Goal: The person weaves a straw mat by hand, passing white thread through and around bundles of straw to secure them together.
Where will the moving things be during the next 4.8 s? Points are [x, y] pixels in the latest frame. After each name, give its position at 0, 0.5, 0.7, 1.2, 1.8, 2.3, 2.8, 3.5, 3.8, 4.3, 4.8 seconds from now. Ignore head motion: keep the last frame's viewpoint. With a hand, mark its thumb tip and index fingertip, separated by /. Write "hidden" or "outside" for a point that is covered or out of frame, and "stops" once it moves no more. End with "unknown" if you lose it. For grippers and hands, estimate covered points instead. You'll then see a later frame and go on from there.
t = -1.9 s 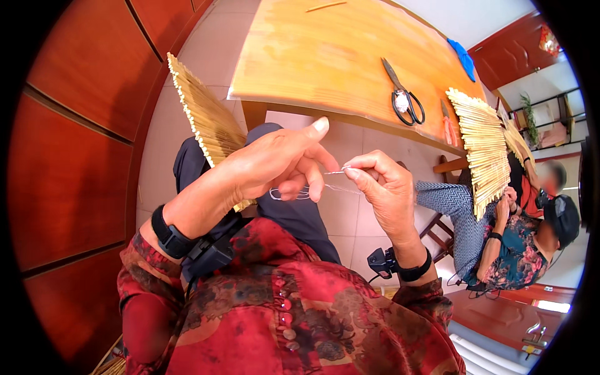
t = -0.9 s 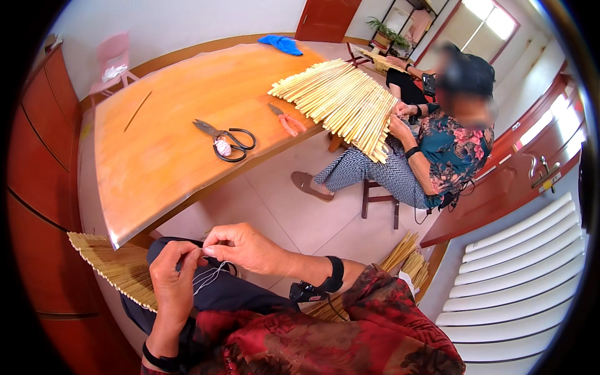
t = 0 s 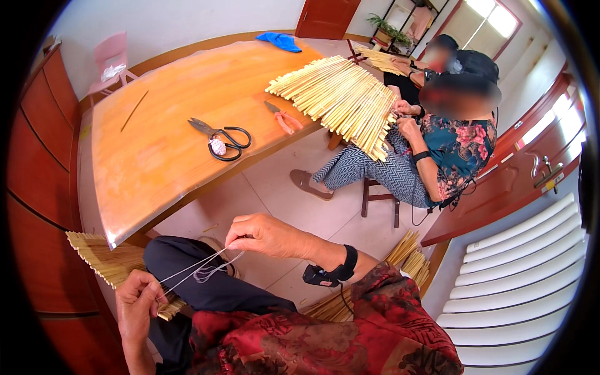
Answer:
white thread: [202, 269] [200, 274] [180, 279] [191, 266] [193, 276] [185, 271] [190, 275] [233, 263] [222, 266] [203, 267] [200, 271]
left hand: [153, 283]/[155, 289] [179, 279]/[178, 283] [172, 269]/[172, 274] [164, 270]/[164, 276] [185, 273]/[185, 274] [182, 269]/[183, 272] [183, 269]/[183, 272] [175, 262]/[174, 263] [203, 265]/[210, 262] [178, 249]/[185, 238] [170, 246]/[178, 239]
right hand: [234, 250]/[232, 246] [209, 269]/[191, 237] [186, 282]/[172, 263] [198, 262]/[200, 264] [191, 271]/[174, 239] [187, 270]/[187, 269] [192, 273]/[197, 275] [233, 233]/[232, 240] [212, 229]/[213, 235] [198, 247]/[200, 250] [206, 249]/[205, 252]

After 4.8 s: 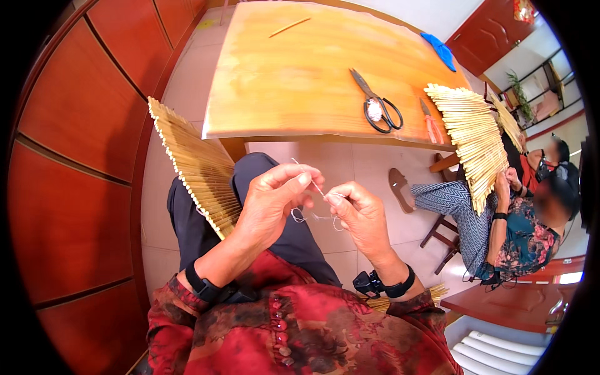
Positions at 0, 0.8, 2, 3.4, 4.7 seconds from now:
white thread: [315, 216] [307, 206] [295, 202] [189, 186] [201, 222]
left hand: [304, 175]/[315, 173] [307, 190]/[312, 186] [237, 140]/[245, 139] [31, 196]/[32, 183] unknown
right hand: [333, 199]/[328, 200] [316, 197]/[320, 194] [312, 209]/[310, 195] [359, 192]/[357, 193] [324, 196]/[319, 193]

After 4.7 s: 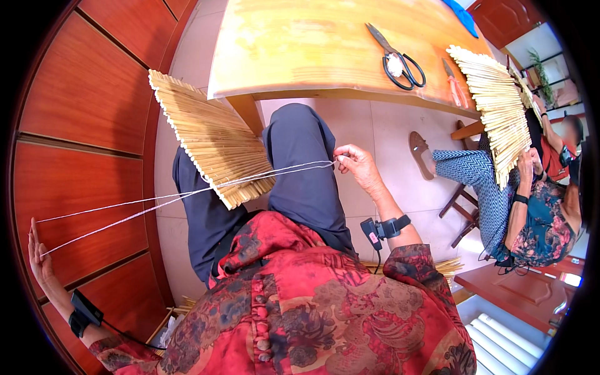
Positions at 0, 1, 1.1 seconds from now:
left hand: [36, 243]/[32, 225] [39, 252]/[38, 241] [40, 253]/[38, 241]
right hand: [339, 158]/[334, 154] [322, 173]/[322, 170] [322, 175]/[322, 172]

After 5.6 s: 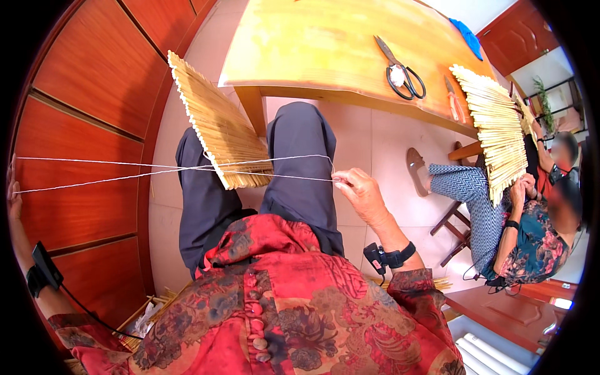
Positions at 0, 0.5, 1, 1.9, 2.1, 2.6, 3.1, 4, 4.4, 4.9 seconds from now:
white thread: [192, 169] [196, 171] [202, 171] [205, 184] [212, 178] [198, 167] [210, 149] [203, 135] [196, 150] [213, 194]
right hand: [338, 186]/[337, 177] [360, 183]/[364, 161] [387, 174]/[388, 166] [293, 127]/[283, 101] [206, 129]/[197, 103] [220, 125]/[219, 128] [220, 122]/[219, 120] [236, 125]/[236, 124] [366, 139]/[365, 143] [404, 176]/[404, 181]

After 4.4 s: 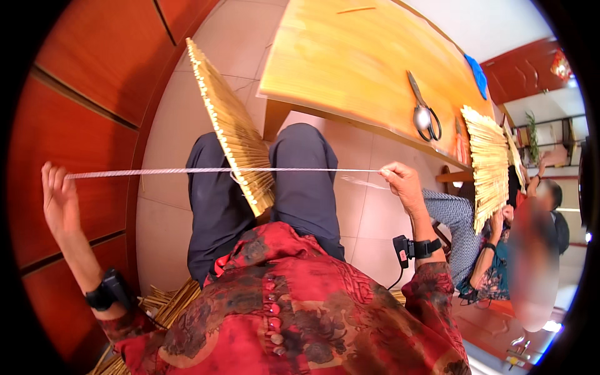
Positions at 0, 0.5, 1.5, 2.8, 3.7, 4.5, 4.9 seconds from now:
white thread: [230, 170] [236, 212] [230, 221] [205, 200] [251, 185] stops
left hand: [48, 177]/[49, 162] [52, 201]/[56, 199] [203, 184]/[210, 190] [161, 176]/[216, 154] [241, 192]/[245, 193] [247, 187]/[252, 185] [242, 182]/[248, 182]
right hand: [384, 172]/[382, 174] [402, 201]/[402, 205] [279, 189]/[277, 180] [223, 194]/[212, 178] [269, 180]/[268, 176] [267, 183]/[261, 176] [269, 176]/[255, 161]

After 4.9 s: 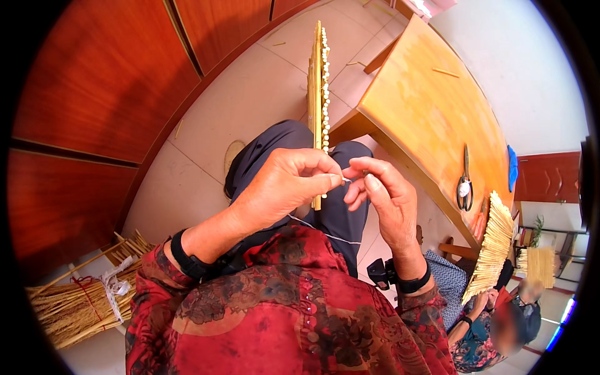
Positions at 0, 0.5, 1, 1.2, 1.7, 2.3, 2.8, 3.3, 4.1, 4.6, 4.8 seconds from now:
white thread: [345, 181] [344, 178] [353, 168] [351, 168] [341, 165] [343, 171] [340, 178] stops
left hand: [338, 178]/[341, 180] [338, 181]/[339, 184] [333, 169]/[335, 174] [339, 166]/[343, 168] [335, 167]/[344, 171] [335, 169]/[340, 179] [335, 181]/[340, 185] [336, 175]/[339, 175] [334, 172]/[339, 172] [333, 171]/[339, 176] [333, 171]/[339, 178]
right hand: [362, 183]/[353, 164] [350, 188]/[350, 177] [394, 164]/[383, 168] [358, 183]/[359, 178] [346, 187]/[345, 178] [350, 178]/[351, 173] [342, 177]/[339, 173] [345, 178]/[351, 164] [350, 173]/[345, 161] [350, 176]/[343, 167] [351, 177]/[342, 168]

